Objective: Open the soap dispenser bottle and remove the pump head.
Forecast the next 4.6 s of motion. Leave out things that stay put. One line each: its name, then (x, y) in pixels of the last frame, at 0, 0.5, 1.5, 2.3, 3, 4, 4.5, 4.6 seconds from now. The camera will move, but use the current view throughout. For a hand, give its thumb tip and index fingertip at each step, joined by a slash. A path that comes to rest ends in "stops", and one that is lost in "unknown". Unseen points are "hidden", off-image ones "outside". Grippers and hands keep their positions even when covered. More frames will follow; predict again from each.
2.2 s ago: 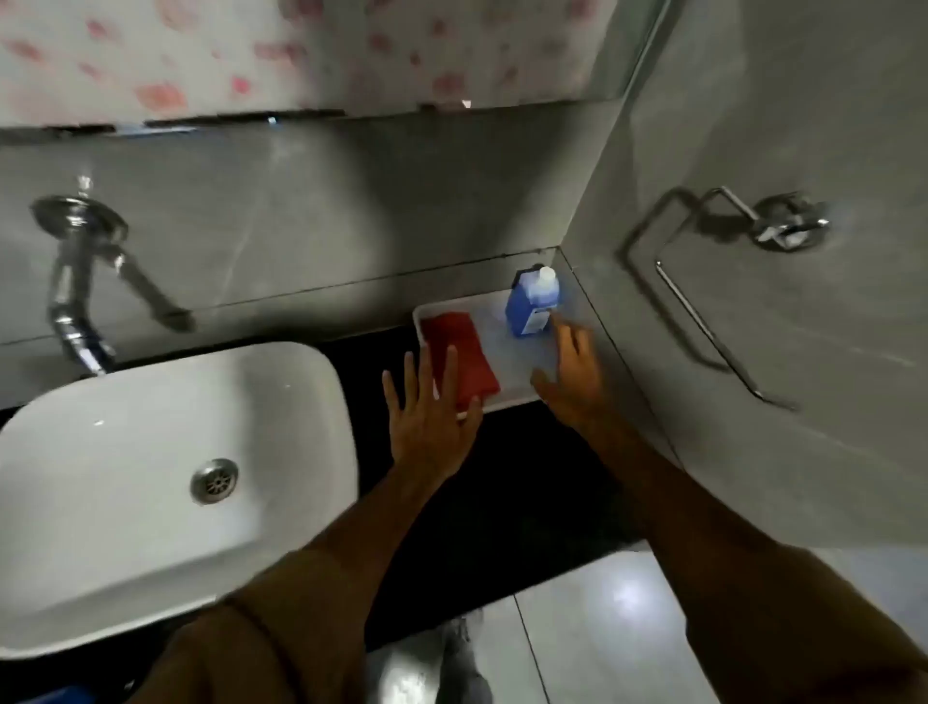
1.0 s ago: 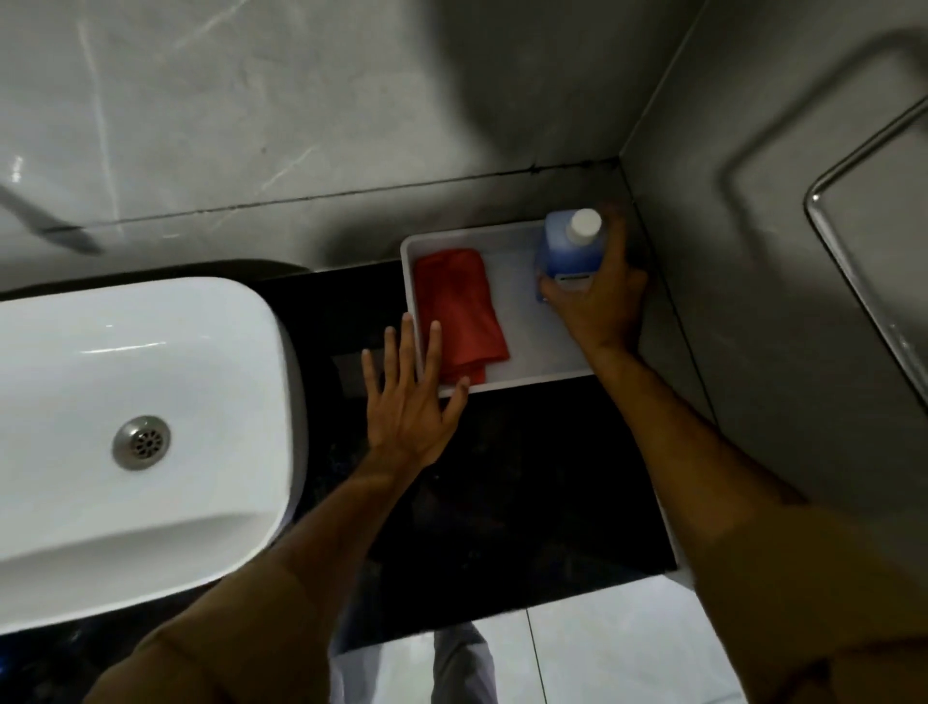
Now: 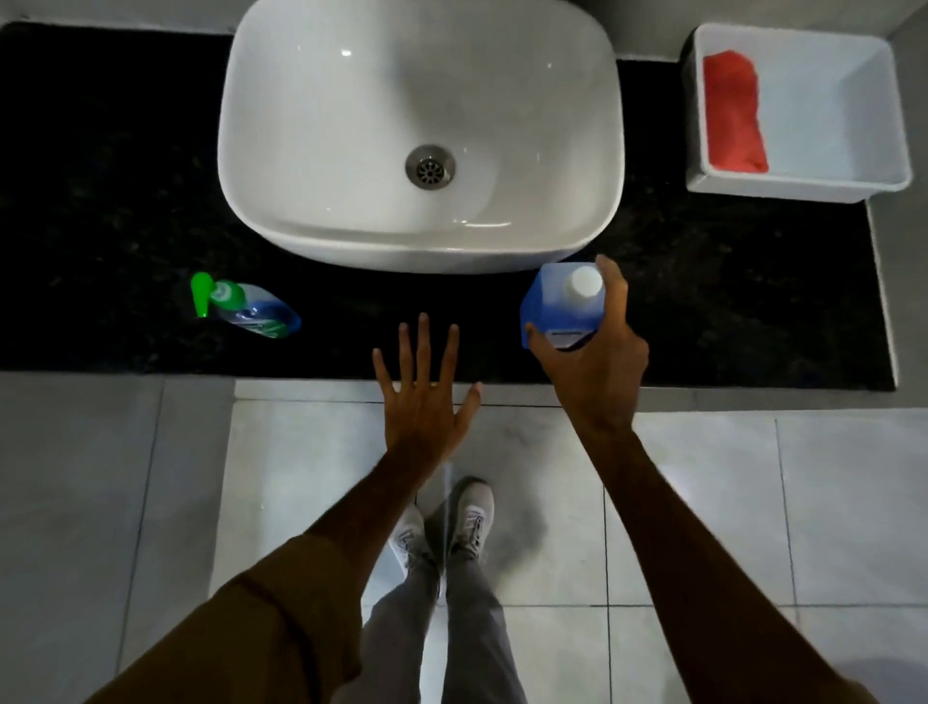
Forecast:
large blue refill bottle: (563, 305) (602, 299) stops
white screw cap: (584, 283) (636, 275) stops
clear Dettol soap dispenser bottle: (262, 312) (262, 312) (342, 325) (353, 328) (349, 320) (353, 319) (296, 328) (296, 328)
green pump head with tube: (215, 293) (215, 293) (340, 312) (345, 302) (344, 300) (289, 284) (240, 294) (240, 294)
left hand: (476, 385)/(446, 328) (497, 398)/(482, 353) (285, 326)/(281, 311) (328, 339)/(299, 287) (319, 330)/(285, 312) (271, 306)/(253, 308) (207, 426)/(226, 437) (339, 465)/(338, 478)
right hand: (527, 321)/(604, 262) (575, 409)/(640, 372) (303, 346)/(305, 315) (319, 346)/(317, 318) (317, 351)/(318, 316) (310, 351)/(322, 319) (399, 417)/(399, 404) (444, 416)/(453, 403)

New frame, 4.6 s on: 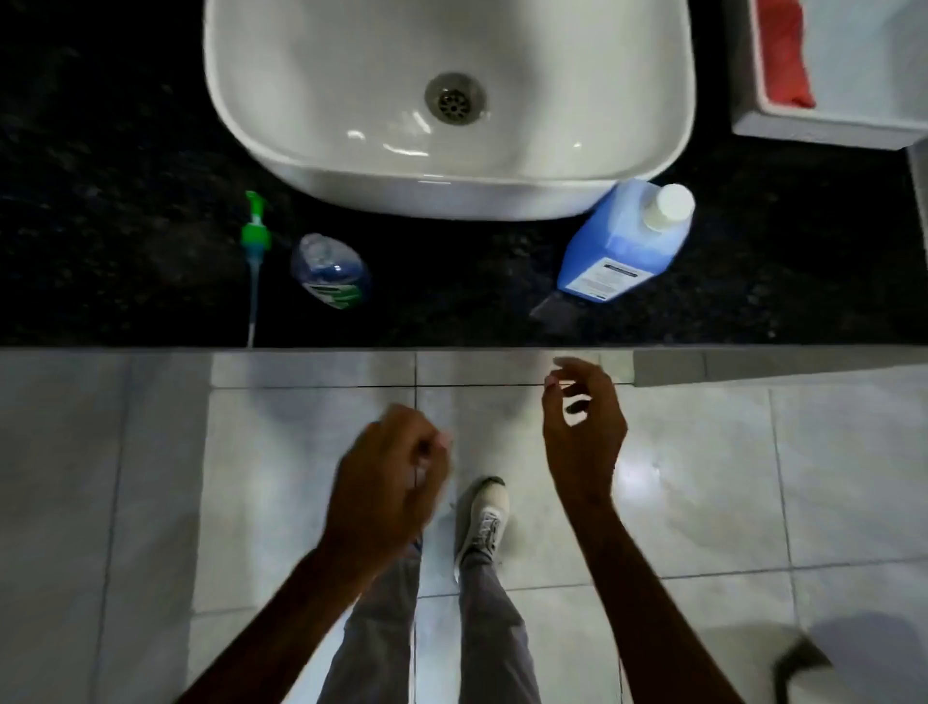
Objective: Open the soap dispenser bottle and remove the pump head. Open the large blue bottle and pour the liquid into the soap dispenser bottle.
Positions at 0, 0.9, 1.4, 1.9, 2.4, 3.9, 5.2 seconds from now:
large blue refill bottle: (622, 242) (701, 252) (694, 247) (701, 252) (697, 252) (723, 256) hidden
white screw cap: (673, 205) (769, 217) (835, 219) (894, 228) outside hidden hidden
left hand: (437, 434)/(431, 450) (758, 230)/(759, 203) (767, 246)/(771, 181) (763, 252)/(774, 197) (757, 251)/(779, 168) (437, 341)/(344, 264) unknown
right hand: (551, 379)/(562, 365) (690, 280)/(724, 209) (701, 281)/(738, 207) (707, 287)/(744, 215) (700, 283)/(737, 212) (722, 291)/(751, 223) unknown

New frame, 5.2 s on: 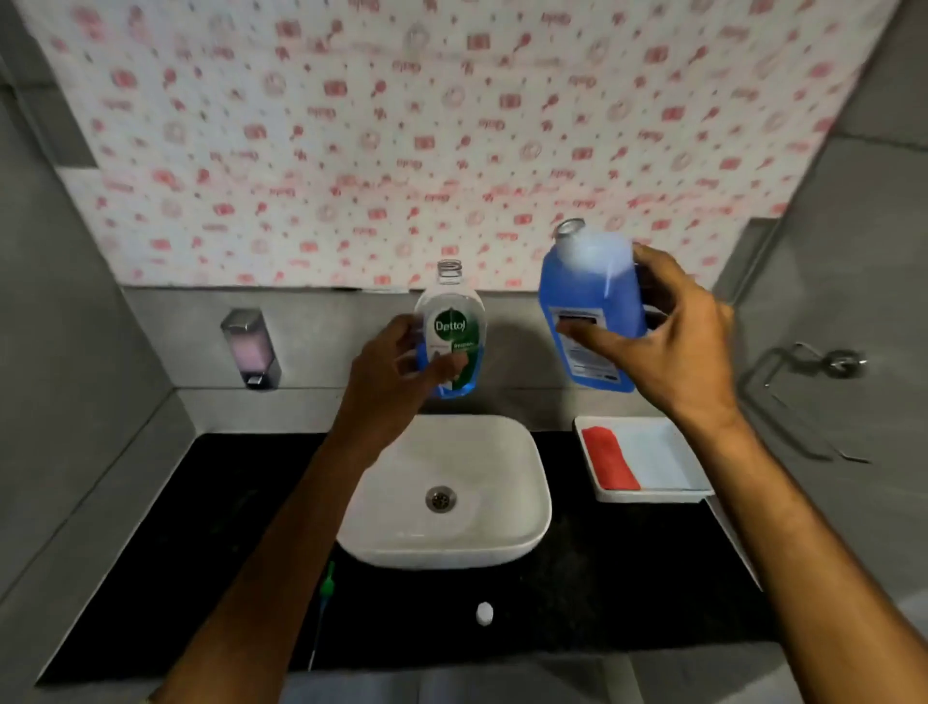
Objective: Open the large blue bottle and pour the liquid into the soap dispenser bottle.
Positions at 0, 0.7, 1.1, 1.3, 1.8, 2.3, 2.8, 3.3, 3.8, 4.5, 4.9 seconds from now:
large blue refill bottle: (592, 308) (639, 111) (641, 89) (634, 77) (625, 57) (617, 51) (610, 41) (607, 39) (614, 34) (629, 10) (628, 9)
clear Dettol soap dispenser bottle: (451, 334) (497, 174) (503, 184) (501, 184) (496, 179) (492, 180) (485, 174) (480, 176) (481, 175) (489, 165) (488, 162)
left hand: (463, 359)/(441, 327) (506, 212)/(487, 165) (511, 222)/(490, 171) (507, 221)/(484, 167) (503, 215)/(477, 162) (499, 211)/(471, 158) (493, 210)/(465, 160) (488, 210)/(461, 159) (493, 211)/(465, 159) (501, 202)/(470, 146) (500, 200)/(467, 144)
right hand: (571, 318)/(617, 246) (593, 158)/(668, 10) (595, 152)/outside (594, 146)/outside (588, 135)/outside (586, 132)/outside (580, 129)/outside (578, 126)/outside (582, 127)/outside (595, 111)/outside (597, 108)/outside

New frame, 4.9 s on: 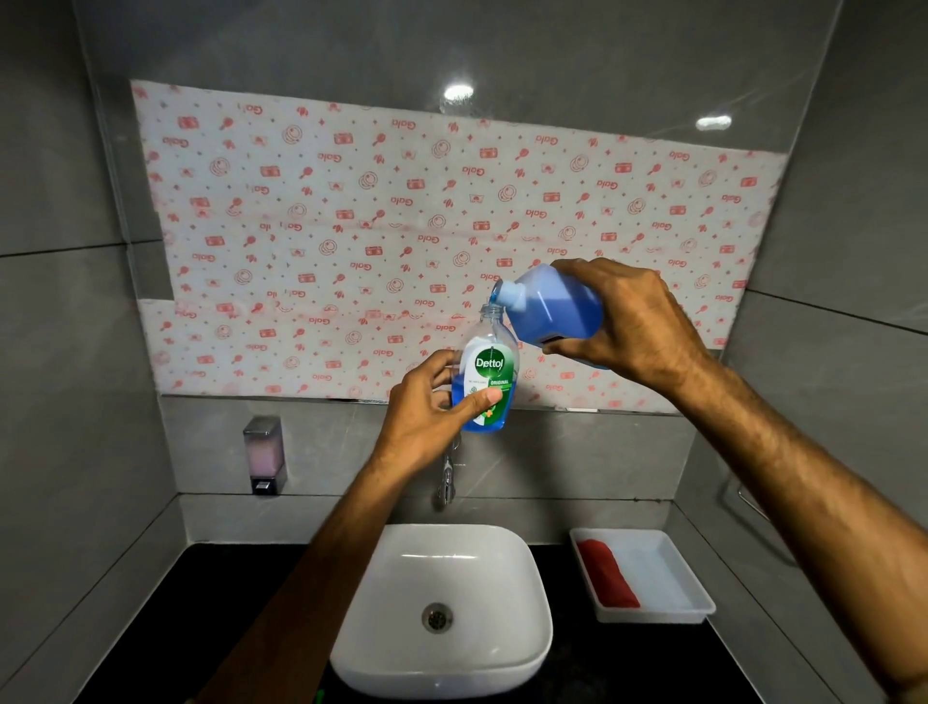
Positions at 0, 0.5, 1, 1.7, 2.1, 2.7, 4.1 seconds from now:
large blue refill bottle: (554, 309) (556, 307) (556, 308) (557, 309) (559, 314) (572, 425) outside
clear Dettol soap dispenser bottle: (489, 373) (489, 371) (490, 373) (492, 373) (494, 373) (460, 452) outside
left hand: (495, 392)/(473, 359) (496, 391)/(473, 360) (498, 393)/(474, 361) (499, 393)/(476, 360) (500, 393)/(480, 363) (460, 481)/(445, 443) outside
right hand: (545, 349)/(560, 263) (548, 346)/(563, 260) (550, 349)/(566, 262) (549, 351)/(563, 264) (551, 353)/(571, 270) (567, 452)/(587, 399) outside

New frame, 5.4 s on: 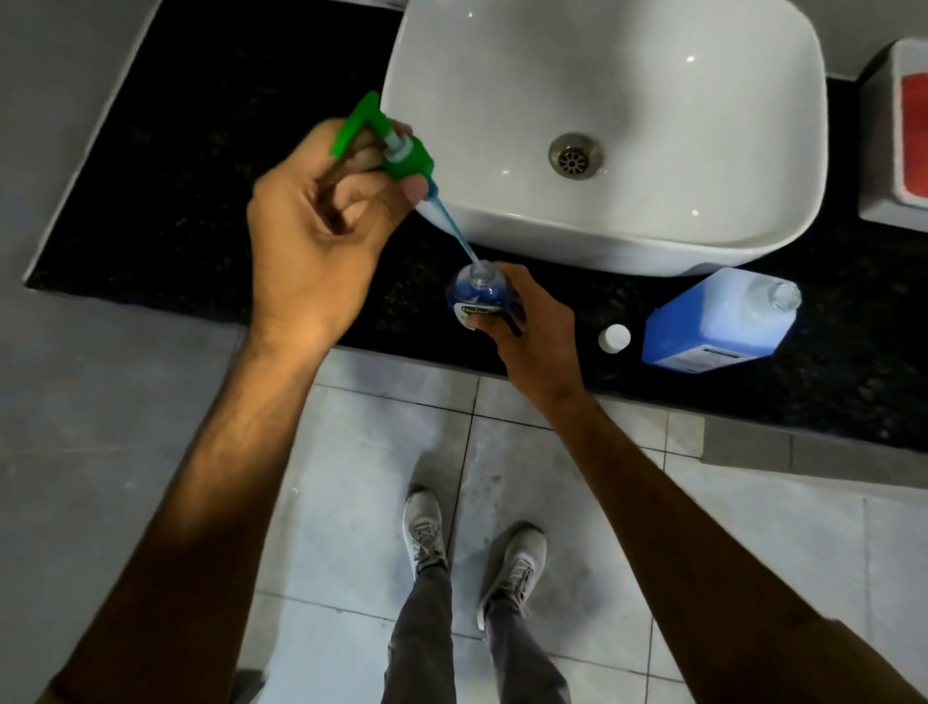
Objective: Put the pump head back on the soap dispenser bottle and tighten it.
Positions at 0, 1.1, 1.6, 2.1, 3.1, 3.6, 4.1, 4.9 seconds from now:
green pump head with tube: (397, 150) (484, 255) (492, 263) (490, 262) (481, 244) (490, 245) (497, 227) (500, 265)
left hand: (412, 186)/(389, 145) (512, 279)/(491, 233) (489, 281)/(497, 246) (480, 281)/(511, 261) (490, 277)/(491, 245) (488, 282)/(502, 261) (508, 235)/(480, 207) (503, 225)/(506, 266)
right hand: (470, 312)/(484, 272) (481, 306)/(492, 269) (474, 310)/(489, 266) (479, 311)/(492, 272) (475, 306)/(486, 254) (481, 309)/(493, 265) (479, 300)/(494, 257) (488, 307)/(504, 256)

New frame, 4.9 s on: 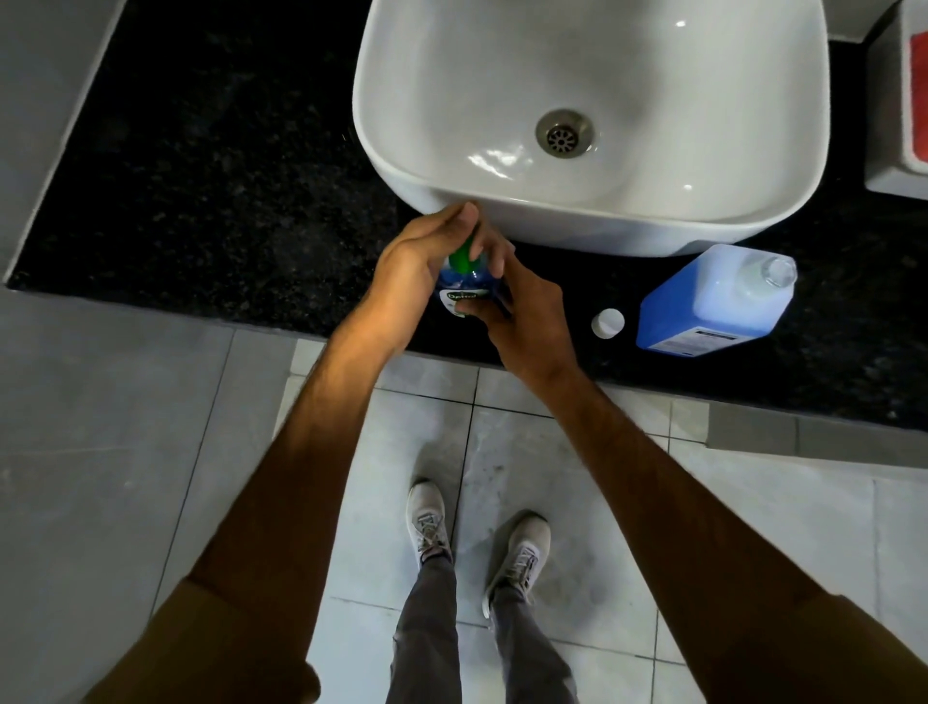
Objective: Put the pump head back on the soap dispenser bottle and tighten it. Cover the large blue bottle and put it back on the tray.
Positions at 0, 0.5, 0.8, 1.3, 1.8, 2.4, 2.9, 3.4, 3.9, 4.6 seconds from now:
large blue refill bottle: (715, 300) (715, 300) (715, 300) (715, 300) (715, 300) (678, 307) (709, 314) (718, 315) (724, 302) (720, 303)
white screw cap: (608, 324) (608, 324) (608, 324) (608, 324) (608, 324) (592, 339) (788, 283) stops
clear Dettol soap dispenser bottle: (468, 284) (471, 288) (435, 273) (378, 278) (344, 277) stops
green pump head with tube: (464, 255) (471, 254) (424, 240) (353, 238) (309, 241) stops
left hand: (469, 215)/(472, 257) (436, 252)/(463, 234) (416, 308)/(408, 260) (354, 303)/(342, 262) (376, 396)/(381, 379) (579, 345)/(587, 333) (779, 291)/(776, 247) (729, 313)/(808, 290) (794, 312)/(795, 243) (758, 314)/(807, 243)
right hand: (464, 301)/(478, 247) (461, 308)/(475, 262) (438, 301)/(446, 251) (378, 301)/(382, 253) (504, 408)/(500, 390) (659, 342)/(712, 269) (687, 339)/(729, 278) (696, 335)/(733, 276) (702, 337)/(741, 272) (701, 337)/(740, 273)

